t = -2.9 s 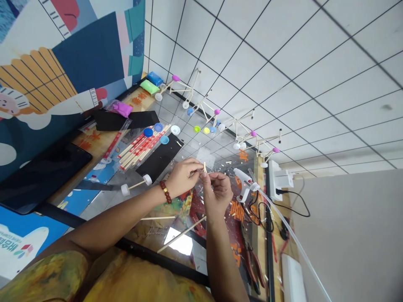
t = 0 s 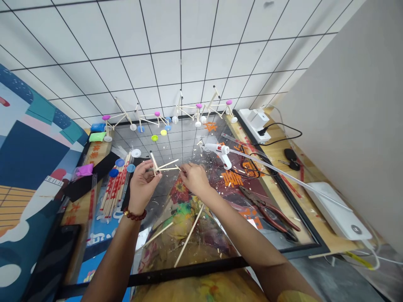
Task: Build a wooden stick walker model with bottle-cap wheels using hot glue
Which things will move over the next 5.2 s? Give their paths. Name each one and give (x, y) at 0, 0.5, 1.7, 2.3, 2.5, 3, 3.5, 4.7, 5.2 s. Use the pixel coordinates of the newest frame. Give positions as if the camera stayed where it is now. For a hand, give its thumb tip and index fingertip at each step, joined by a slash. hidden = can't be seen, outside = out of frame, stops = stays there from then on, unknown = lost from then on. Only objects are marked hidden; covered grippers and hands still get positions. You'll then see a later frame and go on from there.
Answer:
wooden stick frame with white bottle-cap wheels: (160, 167) (154, 169) (141, 164) (151, 165) (148, 163) (139, 160) (149, 162) (155, 164) (160, 168)
left hand: (163, 175)/(156, 166) (164, 175)/(155, 165) (152, 176)/(139, 154) (159, 177)/(151, 160) (157, 176)/(147, 157) (152, 170)/(138, 155) (157, 173)/(146, 157) (160, 175)/(149, 158) (165, 179)/(155, 160)
right hand: (182, 172)/(181, 171) (176, 173)/(173, 169) (182, 174)/(176, 164) (177, 178)/(177, 168) (178, 175)/(178, 168) (190, 182)/(183, 173) (180, 189)/(171, 185) (179, 176)/(176, 167) (199, 180)/(196, 181)

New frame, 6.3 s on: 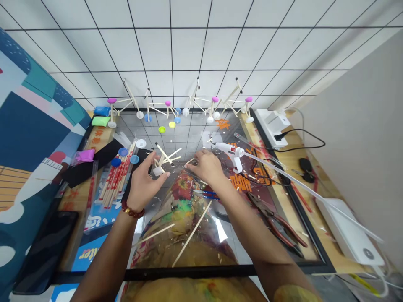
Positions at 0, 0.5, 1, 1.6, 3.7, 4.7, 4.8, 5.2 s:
wooden stick frame with white bottle-cap wheels: (162, 160) (163, 159) (163, 159) (161, 158) (155, 155) (151, 155) stops
short wooden stick piece: (190, 161) (187, 163) (181, 162) (187, 164) (187, 164) (183, 161) (181, 158) (193, 172)
left hand: (167, 172)/(156, 151) (167, 171)/(156, 150) (166, 171)/(155, 150) (165, 171)/(153, 150) (162, 167)/(146, 147) (159, 166)/(144, 147) stops
right hand: (187, 164)/(195, 160) (185, 166)/(187, 157) (186, 167)/(180, 151) (209, 163)/(205, 167) (186, 203)/(175, 194) (184, 163)/(184, 166) (179, 162)/(178, 165) (194, 167)/(193, 170)

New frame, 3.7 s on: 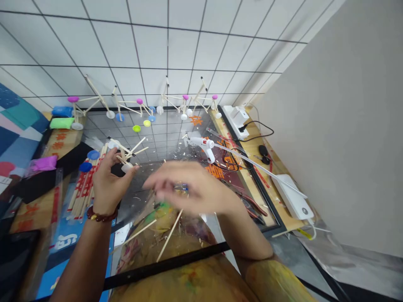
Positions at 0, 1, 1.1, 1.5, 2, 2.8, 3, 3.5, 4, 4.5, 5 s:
wooden stick frame with white bottle-cap wheels: (128, 154) (124, 154) (125, 153) (124, 153) (130, 156) (135, 157) (136, 157) (133, 156) (129, 156) (133, 155) (140, 159)
short wooden stick piece: (165, 162) (160, 159) (158, 156) (170, 167) (161, 163) stops
white hot glue gun: (203, 144) (203, 144) (203, 144) (203, 144) (203, 144) (203, 144) (203, 144) (203, 144) (203, 144) (202, 145) (194, 152)
left hand: (137, 166)/(118, 147) (134, 164)/(115, 147) (133, 165)/(114, 146) (132, 164)/(115, 146) (137, 167)/(121, 148) (142, 168)/(126, 149) (142, 169)/(127, 149) (140, 168)/(124, 148) (135, 167)/(117, 147) (138, 168)/(121, 148) (143, 171)/(130, 148)
right hand: (158, 193)/(147, 187) (161, 160)/(162, 163) (156, 159)/(156, 163) (170, 162)/(170, 166) (170, 171)/(163, 155) (171, 164)/(169, 163) (170, 163)/(170, 162) (179, 169)/(178, 171) (181, 162)/(183, 161) (203, 157)/(209, 155) (190, 161)/(187, 157)

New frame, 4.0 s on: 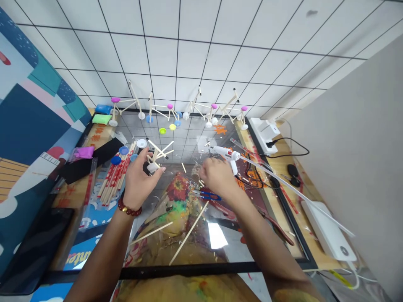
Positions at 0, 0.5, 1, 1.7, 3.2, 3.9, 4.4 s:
wooden stick frame with white bottle-cap wheels: (157, 155) (161, 155) (167, 160) (170, 163) stops
white hot glue gun: (227, 154) (227, 154) (220, 161) (206, 168) stops
left hand: (162, 167)/(149, 146) (165, 168)/(152, 147) (168, 172)/(159, 148) (168, 175)/(162, 150) (171, 177)/(164, 150) stops
right hand: (204, 169)/(205, 168) (227, 167)/(232, 166) (215, 170)/(211, 165) (204, 173)/(203, 172) stops

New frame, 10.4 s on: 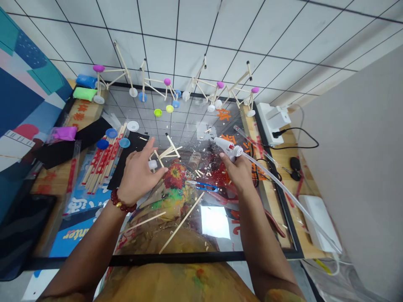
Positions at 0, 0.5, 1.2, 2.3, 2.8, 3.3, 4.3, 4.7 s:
left hand: (164, 167)/(155, 137) (163, 168)/(155, 137) (162, 166)/(153, 136) (160, 164)/(148, 134) (159, 164)/(147, 133) (160, 163)/(148, 133) stops
right hand: (221, 152)/(223, 152) (206, 179)/(209, 178) (180, 162)/(176, 147) (182, 163)/(183, 162) (180, 160)/(180, 163) stops

